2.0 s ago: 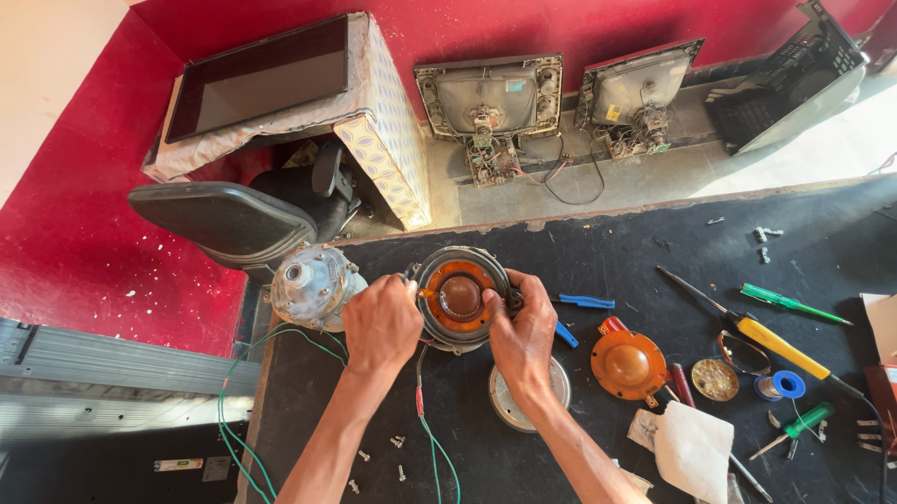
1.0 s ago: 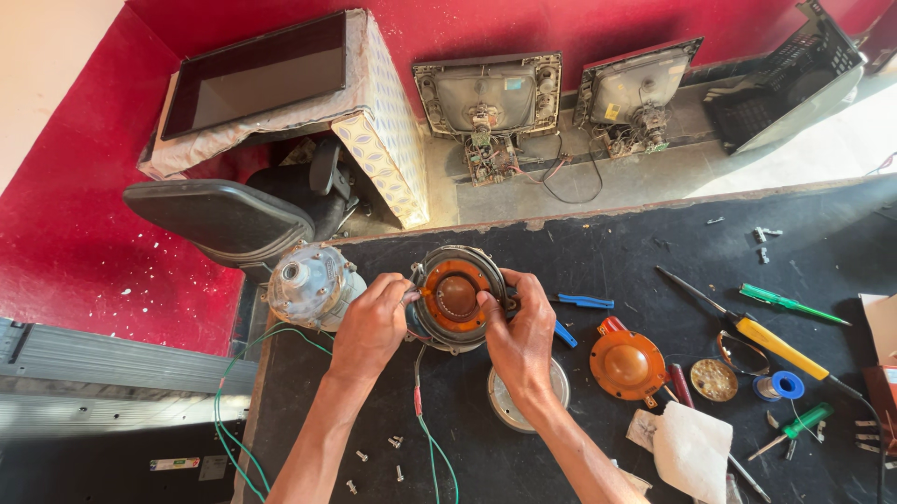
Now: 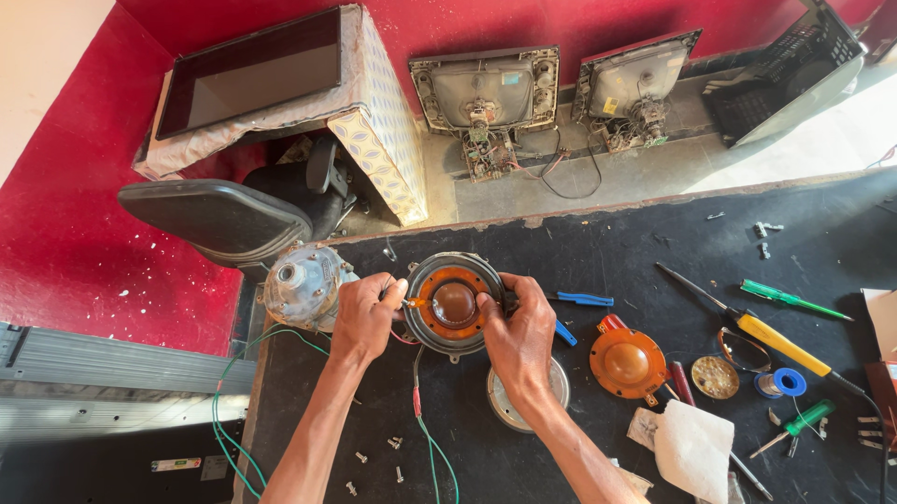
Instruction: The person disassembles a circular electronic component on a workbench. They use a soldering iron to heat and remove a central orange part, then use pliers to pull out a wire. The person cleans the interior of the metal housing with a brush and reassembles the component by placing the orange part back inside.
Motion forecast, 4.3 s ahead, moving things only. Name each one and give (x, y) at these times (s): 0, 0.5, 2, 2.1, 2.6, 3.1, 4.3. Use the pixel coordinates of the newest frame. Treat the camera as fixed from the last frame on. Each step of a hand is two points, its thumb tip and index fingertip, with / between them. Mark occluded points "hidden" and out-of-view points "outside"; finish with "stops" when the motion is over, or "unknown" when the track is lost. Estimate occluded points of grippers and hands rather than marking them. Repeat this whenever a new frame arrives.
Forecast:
left hand: (406, 279)/(400, 301) (413, 304)/(407, 287) (393, 278)/(397, 298) (391, 276)/(395, 299) (383, 274)/(388, 300) (401, 292)/(399, 294) (402, 290)/(394, 280)
right hand: (482, 294)/(494, 284) (484, 296)/(496, 284) (484, 297)/(497, 288) (484, 297)/(497, 288) (485, 296)/(498, 286) (484, 292)/(504, 276) (566, 337)/(572, 291)

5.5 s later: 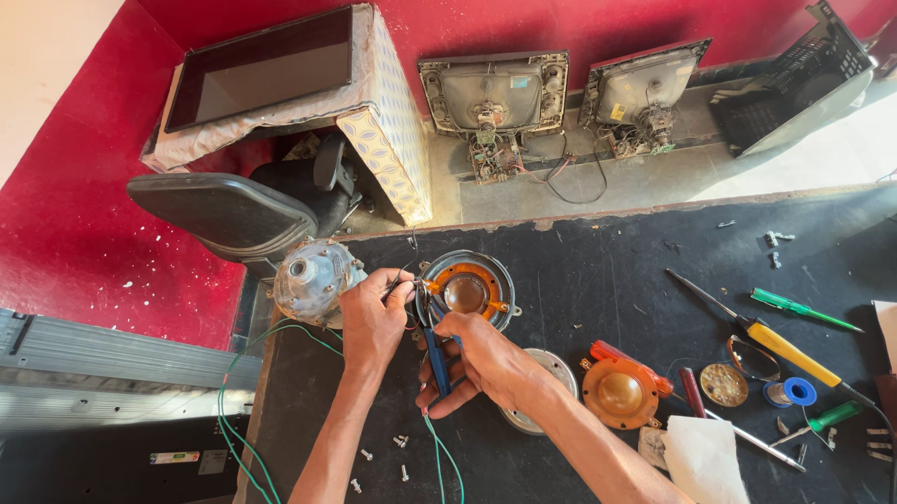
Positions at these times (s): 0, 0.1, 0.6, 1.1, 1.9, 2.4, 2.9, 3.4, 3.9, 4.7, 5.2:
orange diaphragm ring with dome: (465, 293) (465, 293) (465, 293) (465, 293) (465, 293) (465, 293) (462, 296) (464, 296) (468, 296) (447, 347) (463, 359)
round grey metal plate: (467, 291) (467, 291) (467, 291) (467, 291) (467, 291) (467, 291) (461, 300) (462, 300) (466, 300) (437, 353) (452, 374)
blue-handled cutting pliers: (435, 343) (434, 344) (435, 344) (433, 342) (436, 336) (560, 294) (583, 318) stops
left hand: (406, 281)/(412, 277) (405, 281)/(412, 277) (406, 282)/(412, 276) (405, 280)/(412, 277) (403, 277)/(406, 276) (391, 317)/(349, 270) (440, 315)/(417, 280) (428, 293)/(421, 282) (423, 288)/(420, 285) (398, 354)/(433, 315) (395, 365)/(466, 337)
right hand: (443, 327)/(422, 350) (441, 328)/(423, 350) (441, 328)/(422, 351) (440, 325)/(418, 349) (439, 305)/(427, 346) (556, 309)/(581, 279) (503, 308)/(502, 288) (508, 308)/(510, 294) (505, 306)/(524, 259) (486, 330)/(500, 297) (462, 394)/(464, 386)

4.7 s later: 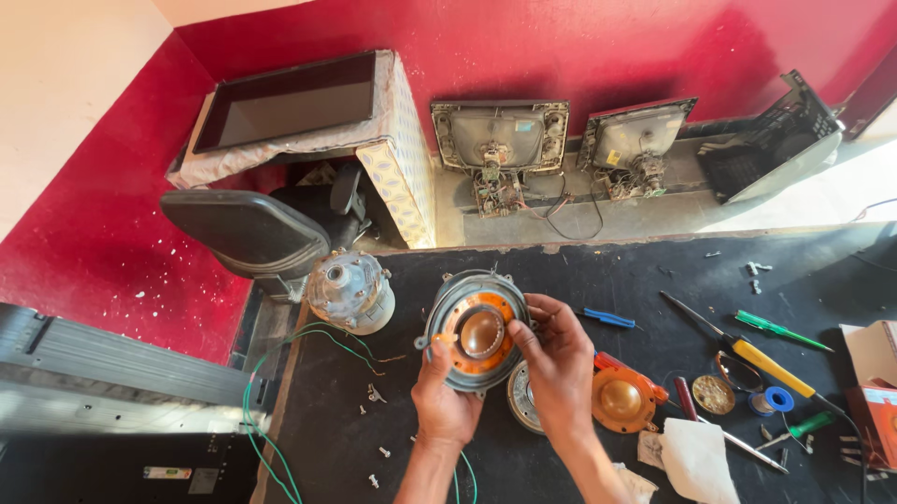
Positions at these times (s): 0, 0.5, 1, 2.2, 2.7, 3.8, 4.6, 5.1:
orange diaphragm ring with dome: (479, 332) (497, 337) (501, 336) (462, 376) (468, 386) (512, 363) (512, 364) (502, 356)
round grey metal plate: (476, 330) (494, 340) (497, 338) (458, 376) (466, 388) (509, 364) (508, 368) (499, 358)
slim green tester screwdriver: (779, 330) (779, 330) (779, 330) (779, 330) (749, 307) (539, 457) (502, 435) (474, 409)
left hand: (431, 341)/(459, 311) (425, 354)/(489, 332) (427, 343)/(491, 318) (419, 349)/(447, 339) (428, 367)/(447, 358) (421, 356)/(486, 328) (425, 365)/(484, 338) (427, 363)/(485, 337)
right hand: (510, 323)/(522, 295) (493, 373)/(496, 365) (505, 370)/(512, 355) (671, 389)/(665, 371) (766, 322)/(751, 298) (542, 465)/(531, 433) (512, 448)/(504, 412) (485, 456)/(490, 410)

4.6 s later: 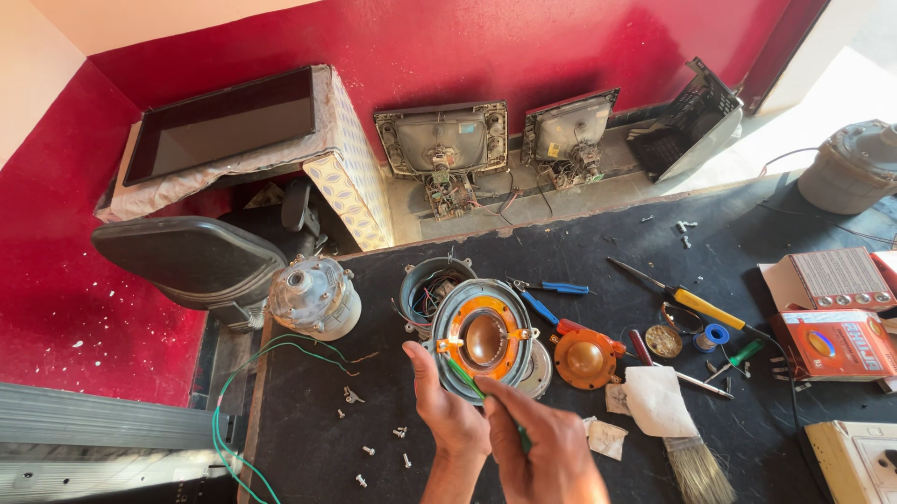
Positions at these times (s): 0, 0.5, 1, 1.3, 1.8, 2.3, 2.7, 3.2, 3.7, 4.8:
orange diaphragm ring with dome: (484, 337) (474, 335) (473, 332) (494, 327) (481, 324) (466, 321) (466, 318) (453, 322) (476, 337) (451, 326)
round grey metal plate: (481, 340) (471, 336) (471, 335) (493, 329) (479, 325) (463, 324) (463, 321) (451, 325) (476, 340) (448, 329)
slim green tester screwdriver: (484, 396) (455, 383) (480, 363) (479, 371) (468, 368) (452, 373) (448, 352) (445, 366) (481, 384) (450, 373)
left hand: (405, 352)/(455, 320) (405, 352)/(456, 321) (415, 348)/(454, 311) (432, 338)/(470, 312) (419, 337)/(460, 323) (414, 357)/(425, 299) (402, 336)/(417, 282) (389, 351)/(426, 316) (427, 336)/(459, 299) (413, 335)/(408, 293)
right hand: (493, 406)/(483, 376) (471, 423)/(469, 381) (506, 378)/(489, 370) (488, 399)/(484, 363) (483, 394)/(460, 373) (453, 417)/(452, 353) (466, 429)/(465, 352) (475, 430)/(456, 357) (512, 424)/(481, 374) (476, 439)/(470, 373)

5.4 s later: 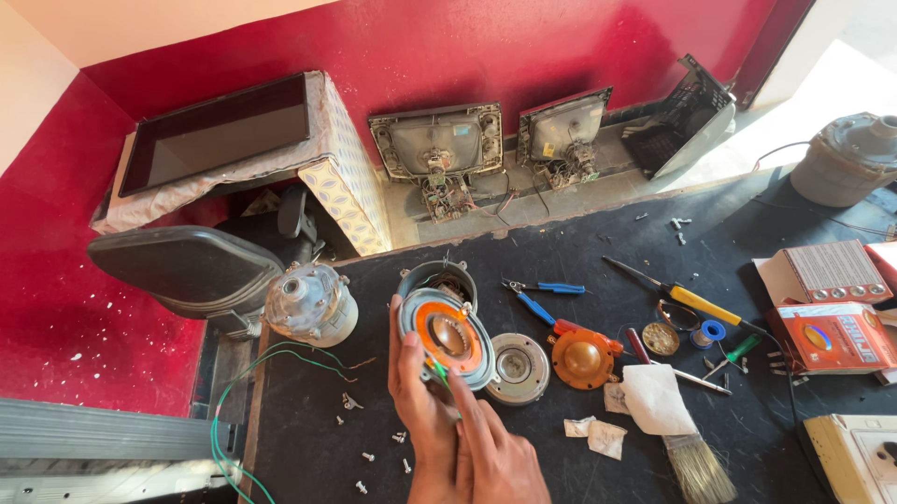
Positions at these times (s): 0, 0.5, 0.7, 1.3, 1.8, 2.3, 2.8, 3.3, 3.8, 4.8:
orange diaphragm ring with dome: (448, 336) (442, 347) (450, 354) (458, 362) (442, 357) (467, 377) (486, 387) (640, 403) outside outside
round grey metal plate: (446, 339) (441, 350) (448, 356) (455, 363) (441, 358) (462, 374) (477, 377) (474, 376) (495, 363) (454, 381)
slim green tester screwdriver: (442, 374) (497, 409) (532, 389) (536, 369) (500, 355) (517, 350) (562, 376) hidden (660, 492) outside
paintbrush with red handle: (688, 445) (688, 445) (688, 445) (688, 445) (688, 445) (688, 445) (688, 445) (688, 445) (688, 445) (707, 429)
left hand: (407, 340)/(402, 299) (383, 351)/(407, 305) (384, 353)/(415, 316) (386, 358)/(423, 328) (370, 360)/(406, 328) (385, 361)/(429, 335) (402, 370)/(437, 344) (398, 371)/(440, 342) (492, 401)/(491, 338) (390, 372)/(425, 340)
right hand: (468, 431)/(461, 372) (514, 425)/(506, 398) (543, 402)/(535, 370) (537, 382)/(535, 346) (517, 387)/(517, 350) (541, 376)/(541, 348) (539, 375)/(544, 368) (697, 387)/(688, 381) (642, 491)/(653, 480) (717, 474)/(717, 431)

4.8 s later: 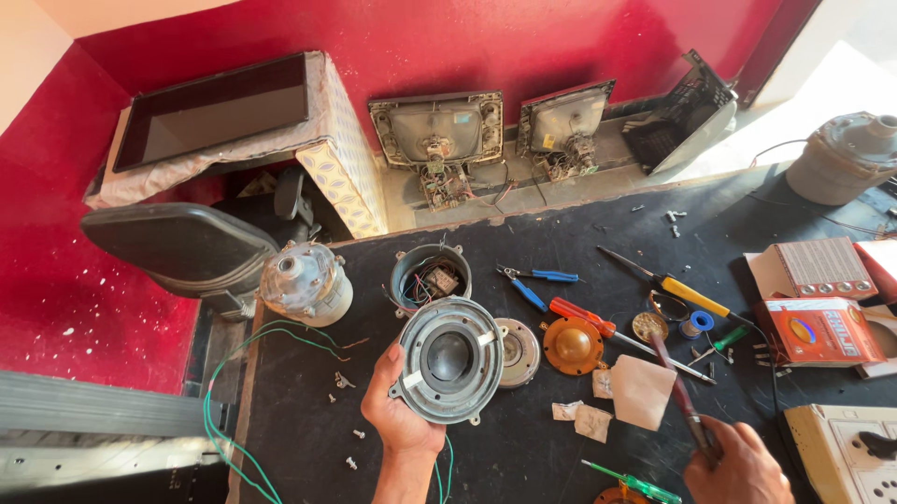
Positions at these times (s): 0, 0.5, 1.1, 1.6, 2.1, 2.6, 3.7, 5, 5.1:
round grey metal plate: (448, 360) (474, 351) (516, 337) (518, 338) (517, 344) (511, 352) (491, 327) stops
paintbrush with red handle: (692, 413) (764, 411) (664, 381) (673, 384) (664, 403) (642, 413) (597, 427) (534, 422) (554, 432)
left hand: (386, 349)/(422, 320) (412, 335)/(449, 314) (460, 317)/(476, 305) (469, 318)/(489, 303) (474, 313)/(499, 298) (463, 318)/(499, 305) (437, 304)/(462, 290) (472, 355)/(482, 292) (466, 356)/(474, 291)
right hand: (700, 460)/(702, 420) (723, 435)/(760, 410) (583, 370)/(586, 337) (585, 375)/(580, 347) (559, 390)/(550, 347) (572, 398)/(564, 357) (543, 393)/(547, 369) (564, 392)/(558, 368) (583, 386)/(575, 351)

